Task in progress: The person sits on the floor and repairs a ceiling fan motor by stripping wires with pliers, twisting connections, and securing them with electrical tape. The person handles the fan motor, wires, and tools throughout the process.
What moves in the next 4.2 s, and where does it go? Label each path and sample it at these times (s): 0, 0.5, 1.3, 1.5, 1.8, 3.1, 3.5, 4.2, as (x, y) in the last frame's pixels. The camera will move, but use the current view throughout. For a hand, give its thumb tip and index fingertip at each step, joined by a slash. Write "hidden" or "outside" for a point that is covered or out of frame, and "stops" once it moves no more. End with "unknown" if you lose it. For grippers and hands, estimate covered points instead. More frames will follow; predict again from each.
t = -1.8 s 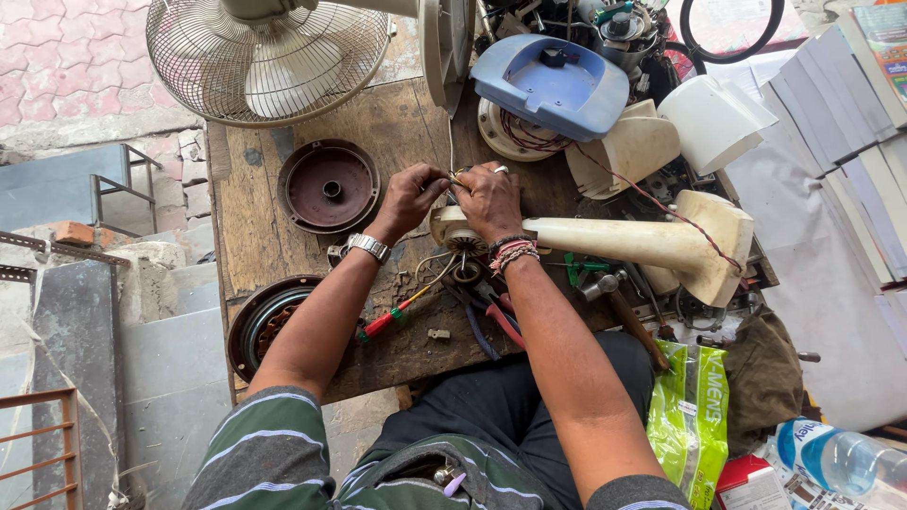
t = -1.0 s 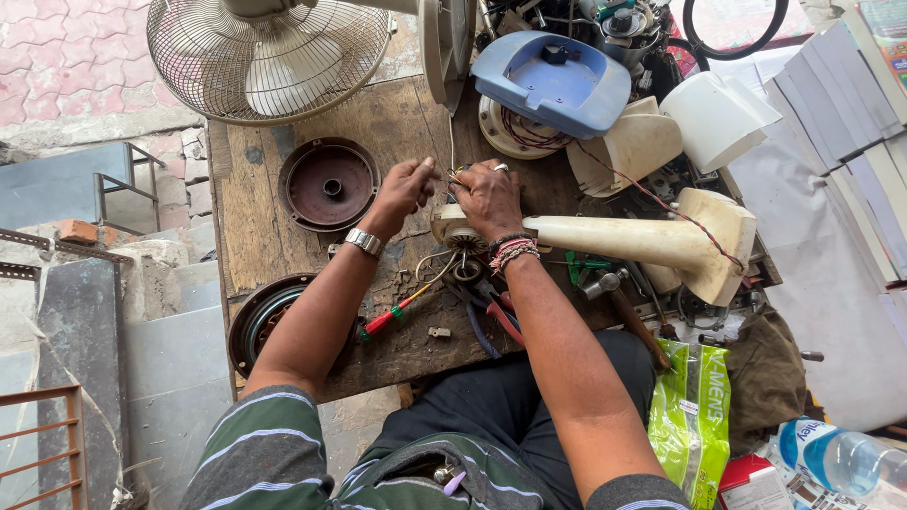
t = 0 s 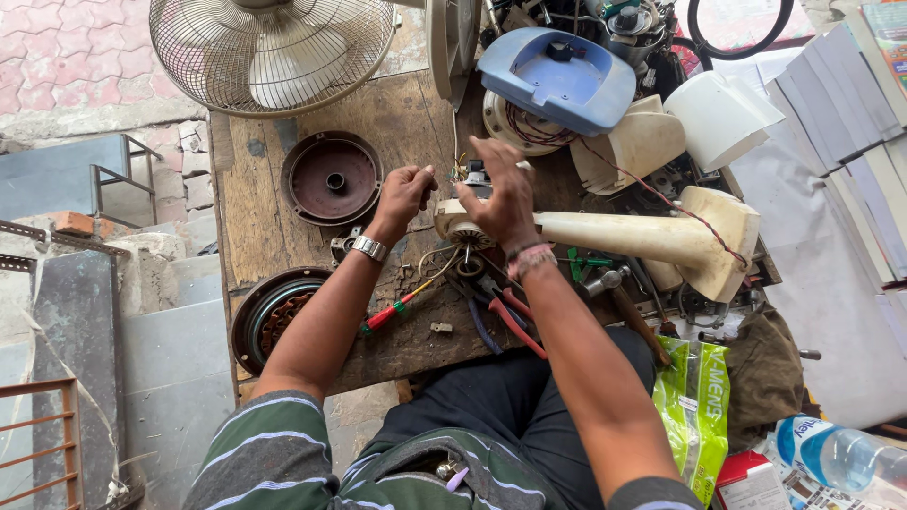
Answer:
red-handled pliers: (499, 302) (493, 296) (521, 292) (526, 289) (488, 302) (441, 212) stops
left hand: (430, 167)/(433, 188) (437, 162)/(435, 154) (442, 159)/(439, 157) (443, 159)/(441, 158) (444, 159)/(441, 159) (436, 159)/(433, 155) stops
right hand: (464, 184)/(472, 145) (498, 316)/(505, 289) (533, 298)/(527, 306) (558, 300)/(547, 327) (491, 302)/(473, 298) (432, 237)/(423, 222) (427, 233)/(429, 229) (435, 215)/(427, 225)

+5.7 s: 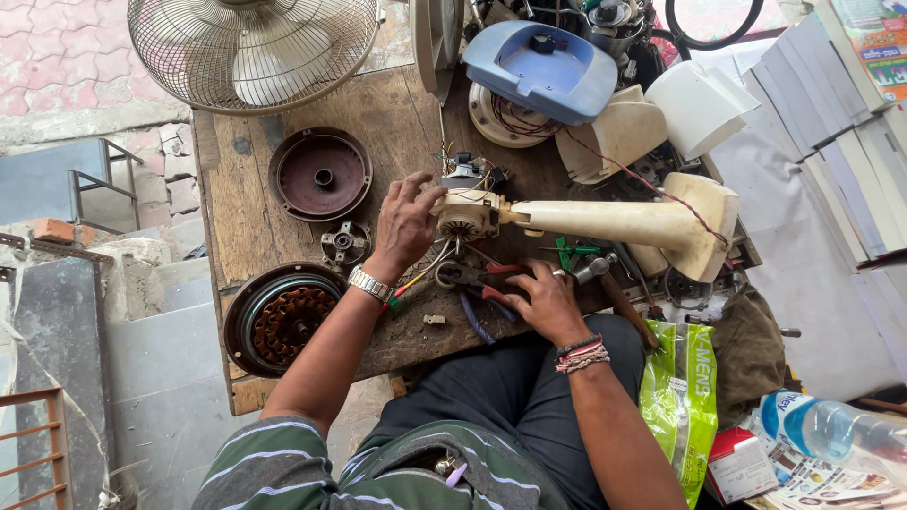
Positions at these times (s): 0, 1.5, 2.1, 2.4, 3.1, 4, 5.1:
thin fan motor wires: (453, 156) (467, 143) (453, 160) (421, 164) (347, 152) (428, 164) (439, 160)
left hand: (437, 209)/(442, 192) (453, 135)/(453, 126) (425, 157)/(422, 162) (399, 152)/(393, 147) (334, 134)/(327, 141) (402, 158)/(401, 157) (439, 152)/(437, 163)
right hand: (507, 301)/(511, 281) (480, 143)/(478, 141) (475, 161)/(479, 155) (433, 177)/(439, 170) (361, 170)/(365, 154) (448, 169)/(451, 162) (443, 162)/(444, 156)

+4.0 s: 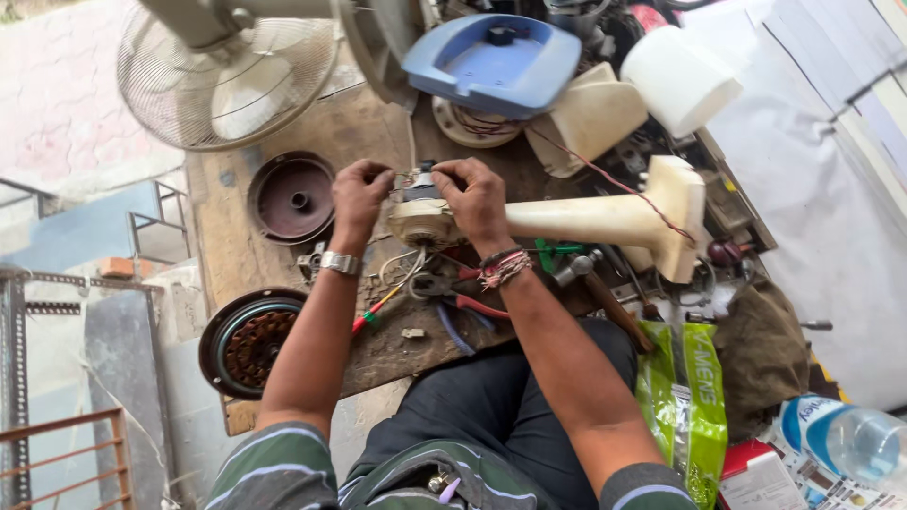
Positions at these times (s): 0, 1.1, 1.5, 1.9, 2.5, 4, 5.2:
thin fan motor wires: (414, 173) (432, 167) (430, 169) (432, 163) (434, 166) stops
left hand: (392, 169)/(392, 168) (431, 159)/(432, 169) (428, 164)/(427, 173) (417, 167)/(424, 164) (430, 160)/(431, 174) (431, 159)/(430, 172) (429, 177)/(424, 177)

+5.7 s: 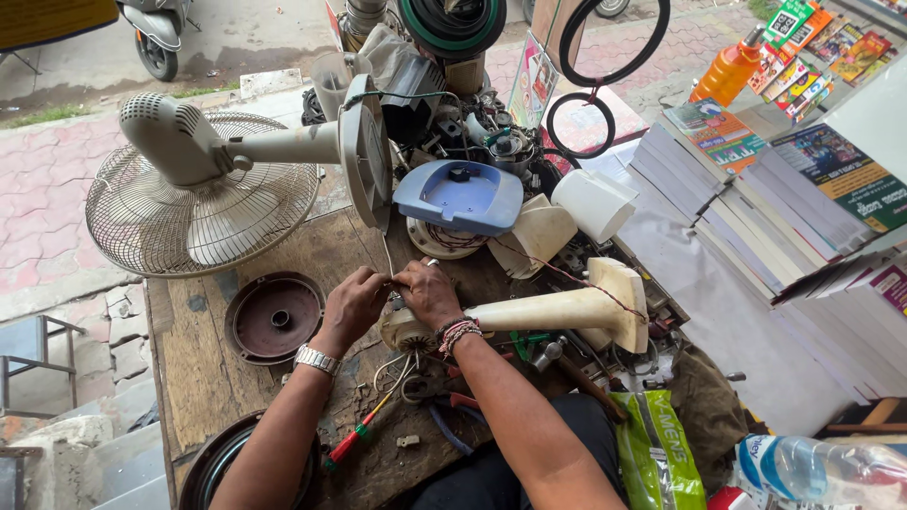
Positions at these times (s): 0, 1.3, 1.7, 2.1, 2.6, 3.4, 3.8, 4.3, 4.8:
left hand: (389, 289)/(384, 283) (383, 274)/(382, 280) (386, 283)/(382, 279) (383, 275)/(380, 291) (379, 288)/(385, 277) (383, 270)/(385, 291) (366, 265)/(365, 273) (397, 289)/(392, 280) (385, 291)/(380, 291)
right hand: (396, 284)/(395, 281) (394, 282)/(392, 279) (395, 283)/(393, 278) (395, 283)/(394, 280) (399, 282)/(395, 279) (398, 284)/(396, 279) (407, 264)/(407, 260) (412, 272)/(416, 274) (415, 272)/(414, 268)

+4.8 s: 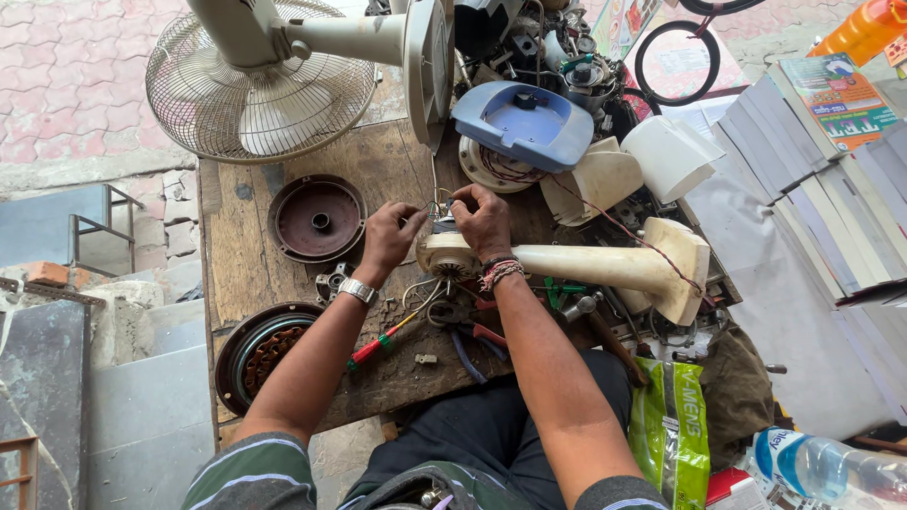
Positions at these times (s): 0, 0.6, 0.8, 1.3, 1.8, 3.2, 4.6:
left hand: (424, 215)/(419, 215) (428, 204)/(425, 195) (434, 198)/(430, 197) (420, 184)/(418, 185) (448, 188)/(440, 189) (441, 197)/(440, 202) (435, 196)/(427, 204)
right hand: (457, 201)/(457, 197) (463, 205)/(457, 195) (461, 205)/(461, 200) (477, 184)/(488, 183) (454, 196)/(458, 190) (446, 204)/(446, 199) (445, 208)/(448, 207)

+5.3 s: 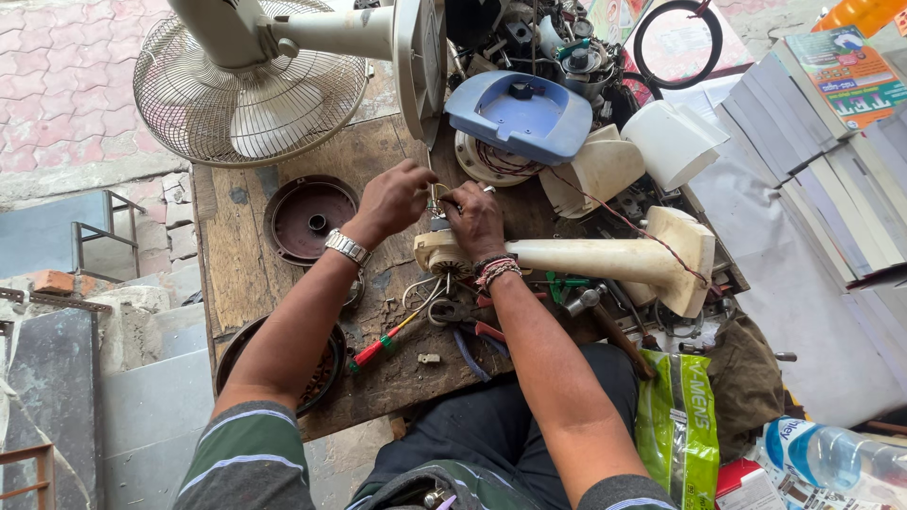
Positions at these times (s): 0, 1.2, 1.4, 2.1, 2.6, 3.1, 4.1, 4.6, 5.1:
left hand: (432, 190)/(431, 188) (436, 193)/(432, 209) (429, 191)/(426, 187) (430, 190)/(428, 188) (431, 202)/(428, 197) (419, 194)/(417, 210) (421, 198)/(416, 208) (424, 241)/(422, 247) (501, 397)/(498, 390)
right hand: (444, 203)/(446, 199) (444, 203)/(445, 200) (443, 204)/(446, 199) (444, 201)/(446, 199) (435, 204)/(437, 199) (432, 206)/(432, 202) (433, 209)/(433, 202) (449, 230)/(451, 215) (500, 360)/(499, 345)

